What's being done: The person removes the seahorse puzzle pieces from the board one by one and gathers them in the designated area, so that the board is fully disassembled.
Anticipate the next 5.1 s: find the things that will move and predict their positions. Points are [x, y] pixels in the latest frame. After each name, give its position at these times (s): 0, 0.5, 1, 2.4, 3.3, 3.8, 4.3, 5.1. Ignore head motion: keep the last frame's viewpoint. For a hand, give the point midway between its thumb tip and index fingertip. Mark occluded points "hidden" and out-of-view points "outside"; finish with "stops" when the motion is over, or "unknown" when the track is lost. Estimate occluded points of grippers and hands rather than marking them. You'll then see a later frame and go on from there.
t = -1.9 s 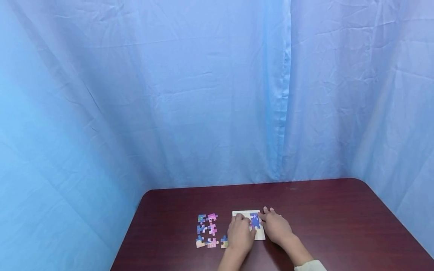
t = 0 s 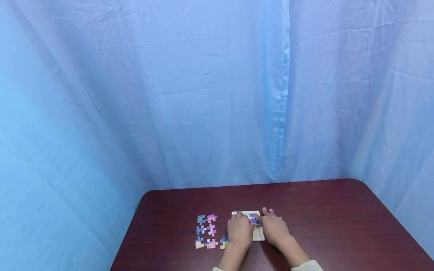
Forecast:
blue puzzle piece with pink tab: [256, 223] [255, 224] [251, 227] [224, 229] stops
left hand: [254, 222] [255, 225] [252, 228] [225, 229] [226, 228] [240, 225] [252, 228] [254, 221]

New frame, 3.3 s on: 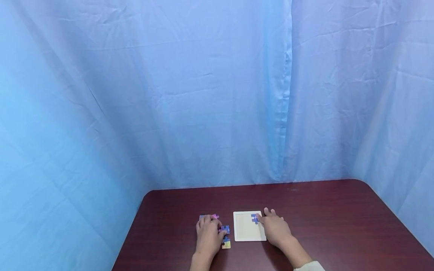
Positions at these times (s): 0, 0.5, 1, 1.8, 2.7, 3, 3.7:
blue-purple corner puzzle piece: [255, 218] [255, 218] [255, 218] [255, 218] [253, 220] [250, 221] [233, 218]
left hand: [227, 228] [242, 225] [253, 228] [255, 221] [252, 223] [249, 223] [234, 220]

